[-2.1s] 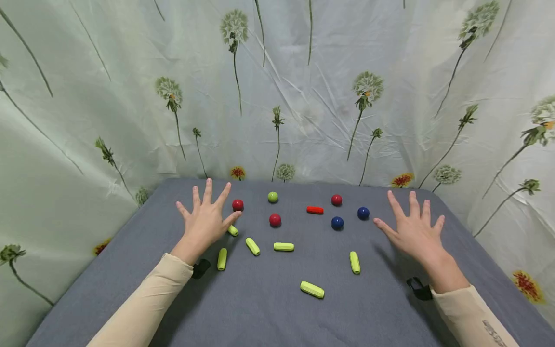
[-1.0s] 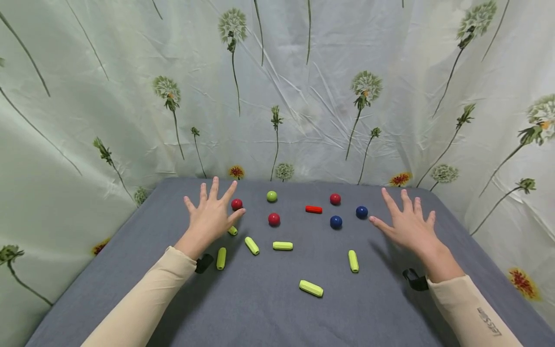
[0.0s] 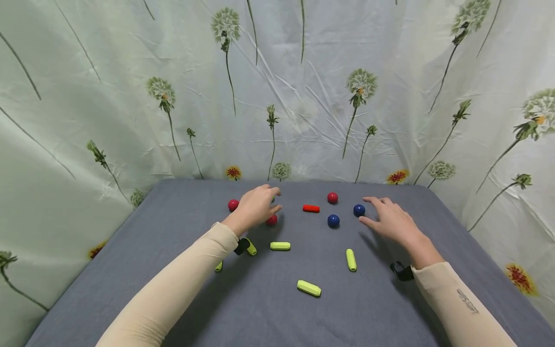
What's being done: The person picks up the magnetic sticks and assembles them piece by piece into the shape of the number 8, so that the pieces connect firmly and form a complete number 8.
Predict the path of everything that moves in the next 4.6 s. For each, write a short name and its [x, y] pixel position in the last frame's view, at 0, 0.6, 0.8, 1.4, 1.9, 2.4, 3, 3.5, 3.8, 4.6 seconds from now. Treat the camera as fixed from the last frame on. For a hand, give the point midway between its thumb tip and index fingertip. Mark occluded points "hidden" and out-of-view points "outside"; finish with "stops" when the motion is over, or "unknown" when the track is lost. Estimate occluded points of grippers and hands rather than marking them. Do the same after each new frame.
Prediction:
blue magnetic ball: [359, 210] [359, 210] [359, 210] [360, 210] [360, 211] [359, 211] [356, 210] [347, 204] [338, 203] [327, 207]
left hand: [279, 203] [302, 205] [305, 207] [306, 211] [307, 209] [307, 210] [306, 210] [304, 208] stops
right hand: [360, 209] [360, 209] [358, 210] [359, 209] [359, 211] [357, 211] [355, 210] [346, 204] [336, 202] [324, 207]

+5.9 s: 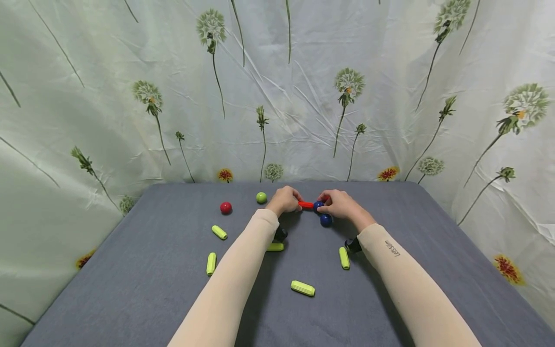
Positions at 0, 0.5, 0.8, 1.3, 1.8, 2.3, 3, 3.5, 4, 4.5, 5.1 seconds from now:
blue magnetic ball: [326, 220] [326, 220] [326, 220] [326, 220] [327, 218] [328, 220] [327, 221] [325, 220] [322, 221] [316, 221] [312, 219]
left hand: [299, 207] [301, 204] [309, 211] [320, 218] [324, 218] [326, 220] [325, 221] [323, 222] [321, 223] [315, 223] [310, 221]

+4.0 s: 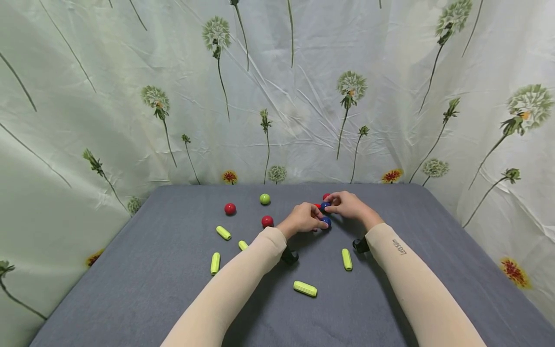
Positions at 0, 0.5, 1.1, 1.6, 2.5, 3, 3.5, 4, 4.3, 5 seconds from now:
blue magnetic ball: [325, 223] [319, 222] [315, 220] [310, 210] [294, 205] [296, 208] stops
left hand: [323, 224] [318, 224] [313, 222] [307, 213] [293, 206] [295, 209] [295, 209] [297, 208] stops

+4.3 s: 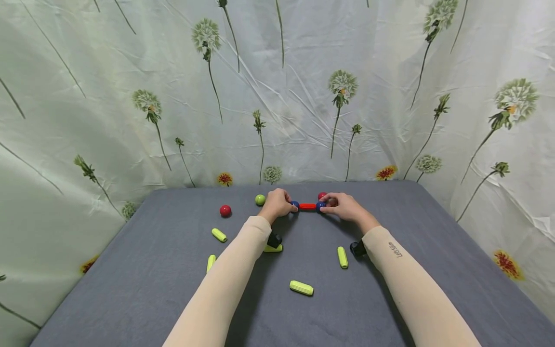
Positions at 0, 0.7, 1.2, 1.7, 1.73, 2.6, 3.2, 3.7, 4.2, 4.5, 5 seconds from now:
lime green magnetic stick: [343, 257] [343, 257] [343, 257] [343, 257] [343, 257] [343, 257] [343, 257] [341, 257] [339, 257] [337, 255] [332, 252]
right hand: [319, 207] [319, 207] [319, 207] [323, 208] [323, 208] [340, 227] [340, 245] [336, 253] [333, 256] [331, 256] [327, 253]

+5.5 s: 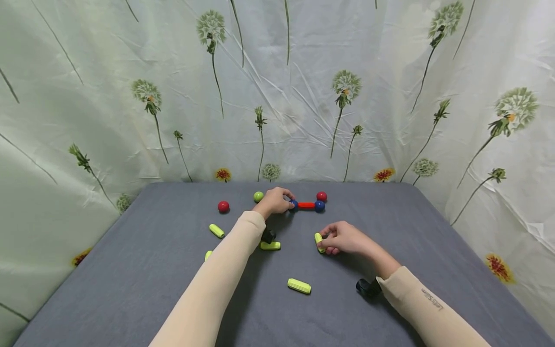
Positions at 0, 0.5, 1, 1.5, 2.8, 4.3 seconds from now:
lime green magnetic stick: [320, 242] [306, 233] [297, 224] [295, 219] stops
right hand: [317, 243] [303, 234] [294, 226] [293, 220] stops

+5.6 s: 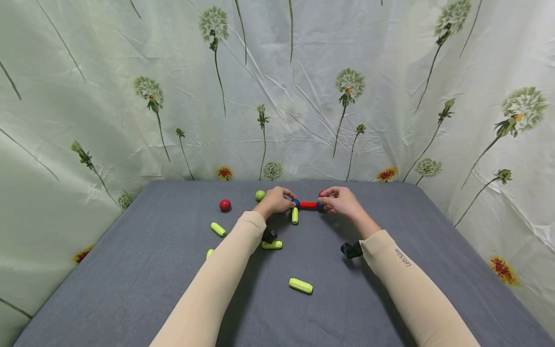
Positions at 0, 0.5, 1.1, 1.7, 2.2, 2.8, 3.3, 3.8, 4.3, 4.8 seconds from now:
red magnetic ball: [324, 195] [324, 195] [324, 195] [324, 195] [324, 196] [325, 197] [326, 197] [330, 198] [327, 204] [312, 219]
right hand: [318, 199] [325, 192] [324, 193] [323, 194] [323, 196] [324, 197] [326, 197] [330, 198] [325, 204] [311, 219]

